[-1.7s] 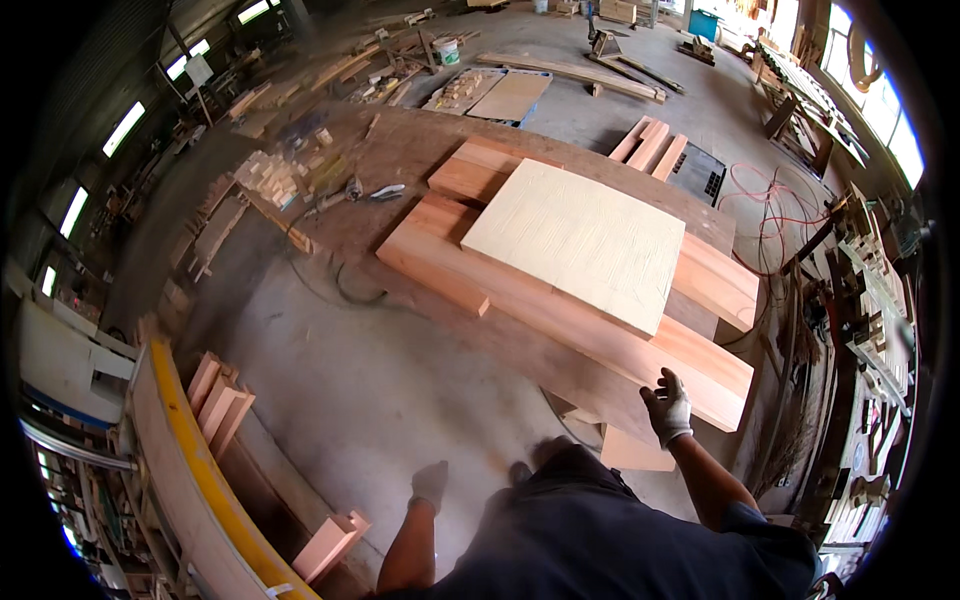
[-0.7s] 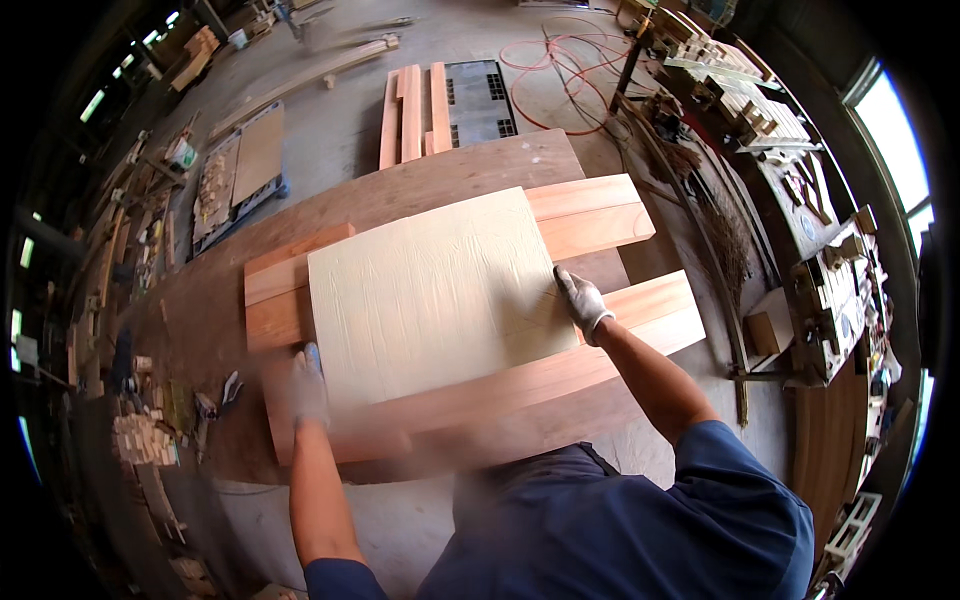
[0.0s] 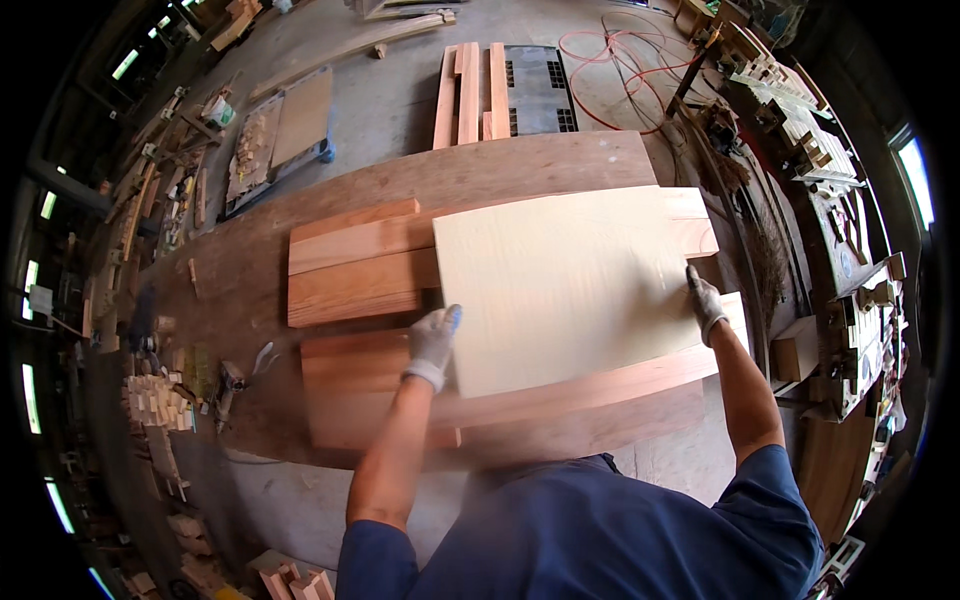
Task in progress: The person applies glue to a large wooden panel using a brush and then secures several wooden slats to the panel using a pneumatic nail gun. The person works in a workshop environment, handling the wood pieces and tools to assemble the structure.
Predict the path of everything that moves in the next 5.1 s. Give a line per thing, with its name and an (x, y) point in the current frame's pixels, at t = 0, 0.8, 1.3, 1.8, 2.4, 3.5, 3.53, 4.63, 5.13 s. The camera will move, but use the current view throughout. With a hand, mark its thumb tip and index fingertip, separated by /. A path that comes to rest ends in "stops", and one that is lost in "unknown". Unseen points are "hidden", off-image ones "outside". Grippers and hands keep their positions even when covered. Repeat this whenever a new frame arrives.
wide glue-coated wooden panel: (591, 285) (639, 279) stops
short glue-coated wooden board: (474, 303) (523, 301) (508, 307) (501, 313) (472, 317) (348, 392) (349, 393) (373, 427) (379, 420)
left hand: (454, 307)/(450, 325) (478, 281)/(483, 287) (455, 278)/(475, 290) (493, 201)/(485, 209) (385, 217)/(393, 232) (278, 377)/(285, 367) (280, 377)/(287, 366) (323, 451)/(315, 426) (325, 441)/(317, 417)
right hand: (690, 268)/(682, 284) (666, 373)/(666, 372) (552, 405)/(545, 404) (555, 395)/(510, 416) (568, 394)/(544, 399) (435, 413)/(455, 395) (436, 415)/(455, 396) (468, 462)/(475, 416) (472, 454)/(487, 415)

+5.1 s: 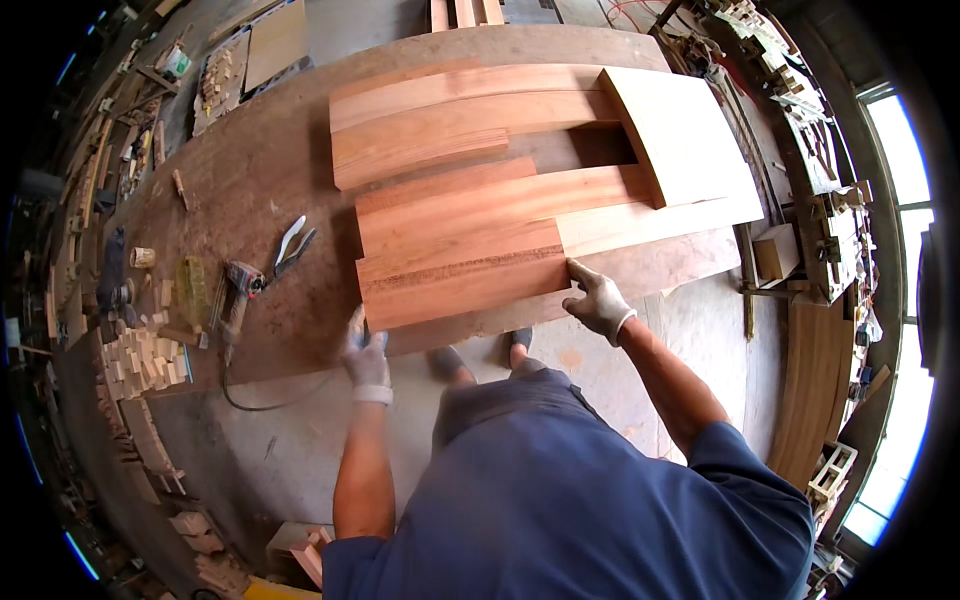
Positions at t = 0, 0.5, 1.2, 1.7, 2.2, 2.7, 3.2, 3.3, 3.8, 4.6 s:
short glue-coated wooden board: (463, 274) (468, 282) (475, 308) (477, 310) (476, 313) (476, 307) stops
long reddish wooden plank: (585, 231) (589, 239) (596, 260) (598, 257) (600, 258) (600, 252) stops
left hand: (381, 328)/(365, 303) (386, 327)/(381, 318) (378, 326)/(370, 320) (385, 327)/(382, 320) (387, 329)/(380, 321) (389, 322)/(382, 314) (406, 300)/(397, 297) (408, 300)/(398, 297) (407, 302)/(397, 297) (414, 295)/(405, 297)
right hand: (567, 298)/(570, 259) (557, 287)/(558, 287) (573, 333)/(583, 274) (578, 327)/(575, 260) (579, 330)/(572, 263) (575, 326)/(578, 259) (526, 287)/(533, 252) stops

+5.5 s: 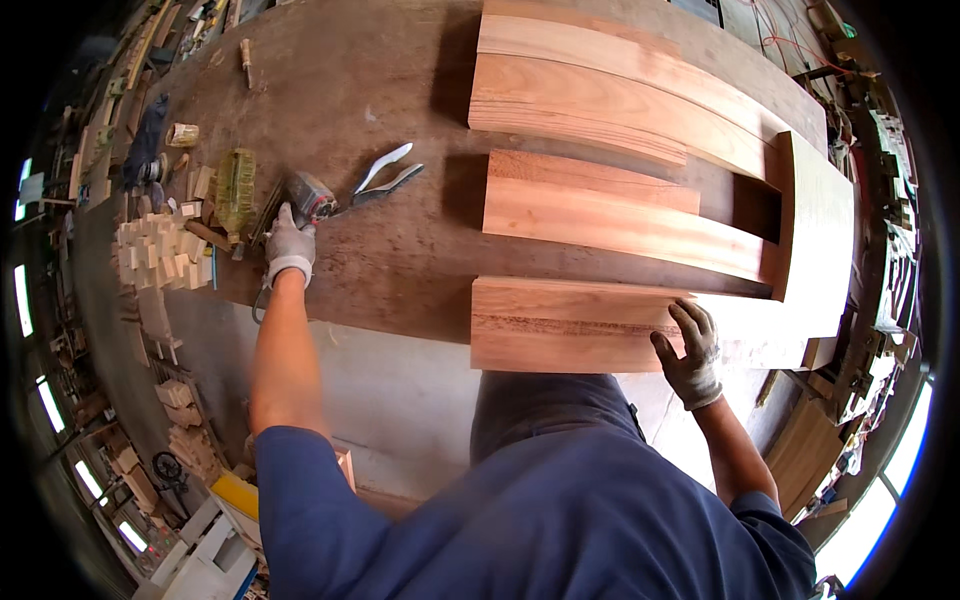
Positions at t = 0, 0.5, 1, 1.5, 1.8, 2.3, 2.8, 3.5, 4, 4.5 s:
short glue-coated wooden board: (578, 325) (569, 325) (574, 326) (579, 330) (579, 330) (579, 330) (582, 323) (543, 343) (580, 324) (599, 322)
pneumatic nail gun: (295, 208) (373, 204) (497, 150) (499, 163) (499, 163) (499, 163) (499, 163) (510, 168) (545, 168) (575, 204)
left hand: (307, 227)/(285, 206) (379, 241)/(365, 205) (499, 192)/(511, 156) (476, 308)/(471, 288) (477, 309)/(471, 290) (476, 312)/(469, 289) (484, 302)/(471, 280) (470, 259)/(476, 260) (533, 297)/(521, 268) (554, 295)/(535, 273)
right hand: (659, 336)/(675, 306) (656, 325)/(671, 297) (670, 321)/(695, 291) (671, 322)/(678, 311) (671, 324)/(677, 313) (671, 324)/(677, 313) (534, 214)/(532, 234) (508, 149)/(510, 162) (575, 220)/(550, 176) (584, 252)/(583, 218)

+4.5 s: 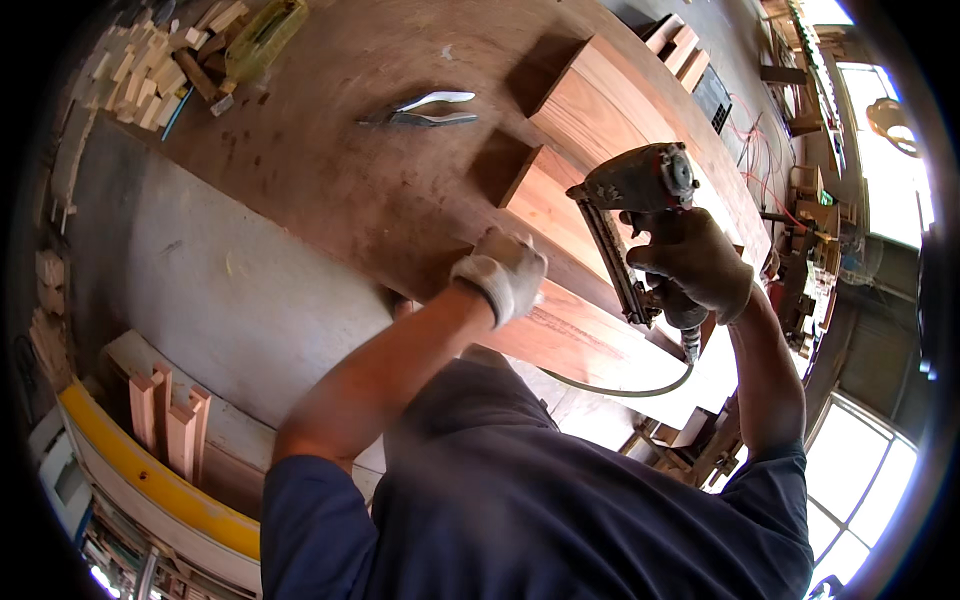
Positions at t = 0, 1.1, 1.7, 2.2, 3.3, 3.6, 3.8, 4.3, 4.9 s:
short glue-coated wooden board: (567, 330) (565, 327) (565, 328) (572, 336) (534, 318) (558, 328) (574, 331) (579, 334) (582, 337)
pneumatic nail gun: (645, 222) (496, 224) (499, 225) (487, 239) (725, 363) (679, 398) (660, 389) (636, 377) (634, 364)
left hand: (541, 292)/(525, 268) (586, 293)/(575, 254) (585, 295)/(573, 254) (582, 287)/(584, 264) (601, 324)/(592, 303) (611, 330)/(608, 313) (608, 324)/(605, 307) stops
right hand: (635, 259)/(633, 235) (511, 243)/(526, 248) (511, 241)/(528, 245) (503, 264)/(507, 251) (708, 380)/(707, 373) (673, 415)/(670, 413) (655, 411)/(654, 400) (635, 397)/(633, 388) (635, 382)/(630, 376)

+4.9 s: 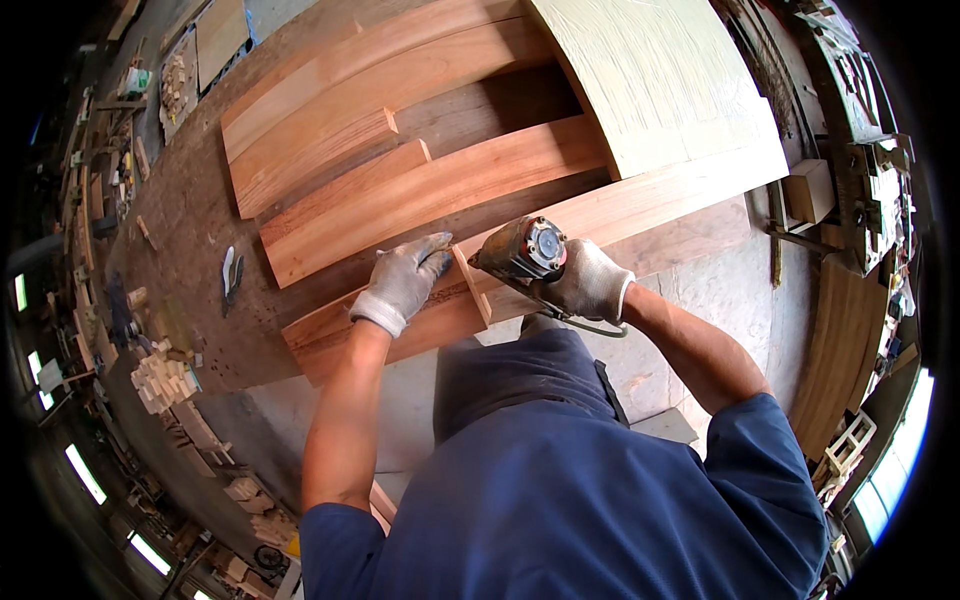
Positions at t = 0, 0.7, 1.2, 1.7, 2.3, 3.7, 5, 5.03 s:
short glue-coated wooden board: (389, 318) (388, 318) (388, 318) (389, 317) (388, 319) (386, 319) (405, 303) (402, 305)
pneumatic nail gun: (525, 259) (521, 254) (521, 253) (526, 268) (524, 268) (535, 305) (410, 300) (401, 301)
left hand: (443, 256)/(445, 240) (443, 254)/(447, 240) (444, 255)/(446, 240) (442, 255)/(445, 241) (442, 256)/(445, 240) (434, 264)/(425, 250) (345, 329)/(318, 316) (342, 328)/(312, 313)
right hand: (534, 283)/(538, 274) (527, 278)/(535, 275) (528, 277)/(533, 274) (533, 292)/(539, 284) (532, 291)/(537, 286) (547, 332)/(549, 323) (428, 328)/(409, 292) (422, 334)/(400, 294)

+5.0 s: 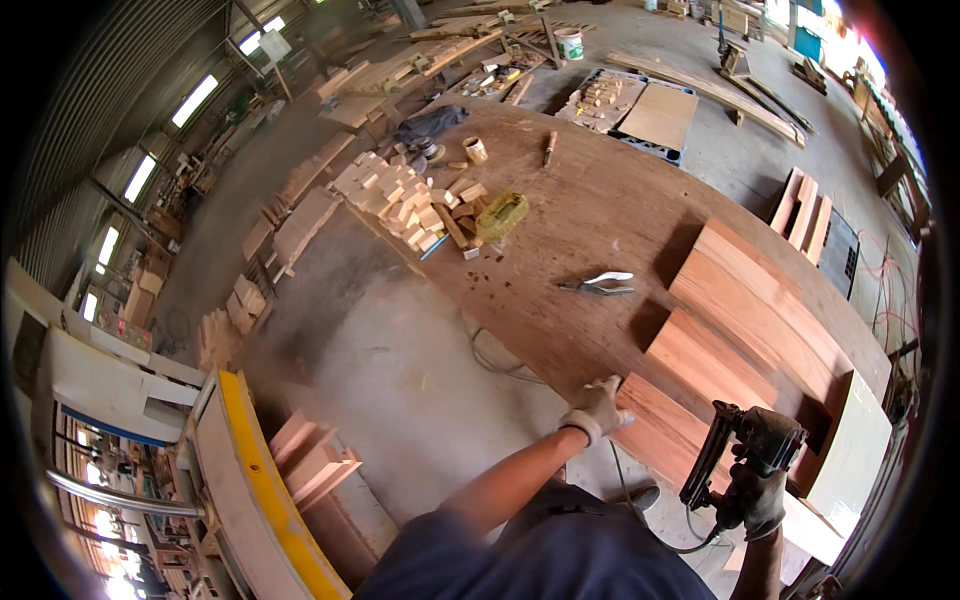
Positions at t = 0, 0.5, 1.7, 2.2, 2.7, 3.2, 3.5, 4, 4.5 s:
pneumatic nail gun: (746, 454) (738, 435) (739, 428) (750, 394) (738, 382) (728, 394) (730, 412) (605, 498) (595, 458)
left hand: (630, 413)/(614, 376) (641, 395)/(631, 360) (654, 411)/(650, 391) (669, 404)/(655, 391) (661, 408)/(646, 395) (664, 405)/(648, 396) (658, 402)/(643, 393) (665, 404)/(647, 395) (663, 396)/(647, 385)
right hand: (738, 479)/(742, 451) (731, 454)/(734, 431) (732, 452)/(734, 440) (743, 409)/(741, 389) (730, 398)/(735, 387) (723, 418)/(727, 403) (724, 437)/(727, 424) (613, 514)/(622, 501) (601, 478)/(614, 476)

